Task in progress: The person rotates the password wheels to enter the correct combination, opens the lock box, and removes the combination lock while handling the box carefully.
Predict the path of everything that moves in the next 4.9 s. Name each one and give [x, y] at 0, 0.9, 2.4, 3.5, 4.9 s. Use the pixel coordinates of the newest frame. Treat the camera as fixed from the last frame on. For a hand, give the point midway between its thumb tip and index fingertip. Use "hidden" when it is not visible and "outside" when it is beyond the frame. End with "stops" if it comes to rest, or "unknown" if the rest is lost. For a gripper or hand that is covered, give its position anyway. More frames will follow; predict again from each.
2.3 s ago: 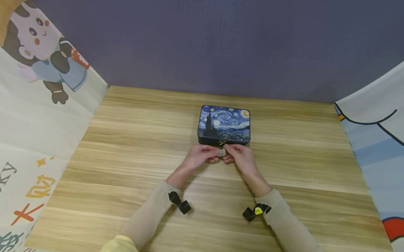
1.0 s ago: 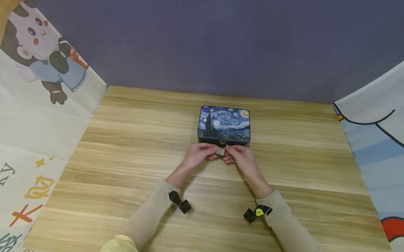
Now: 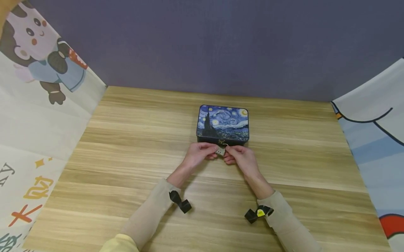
small metal combination padlock: [221, 150] [225, 154] [228, 155] [235, 157] [251, 158]
left hand: [219, 148] [223, 152] [226, 155] [235, 156] [250, 160]
right hand: [228, 149] [232, 150] [233, 155] [242, 158] [258, 159]

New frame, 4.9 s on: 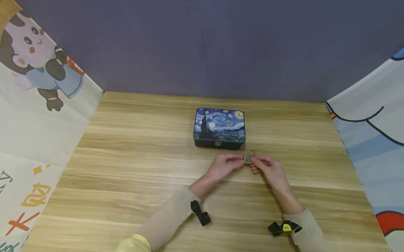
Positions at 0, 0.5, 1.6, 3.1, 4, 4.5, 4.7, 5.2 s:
small metal combination padlock: [248, 159] [253, 158] [255, 152] stops
left hand: [247, 161] [252, 160] [255, 155] stops
right hand: [254, 160] [260, 158] [262, 153] stops

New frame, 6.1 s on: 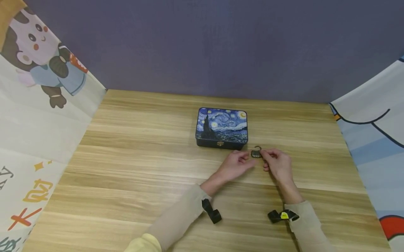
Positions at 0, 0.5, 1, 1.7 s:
left hand: [256, 157] [252, 159] [245, 159] [235, 158]

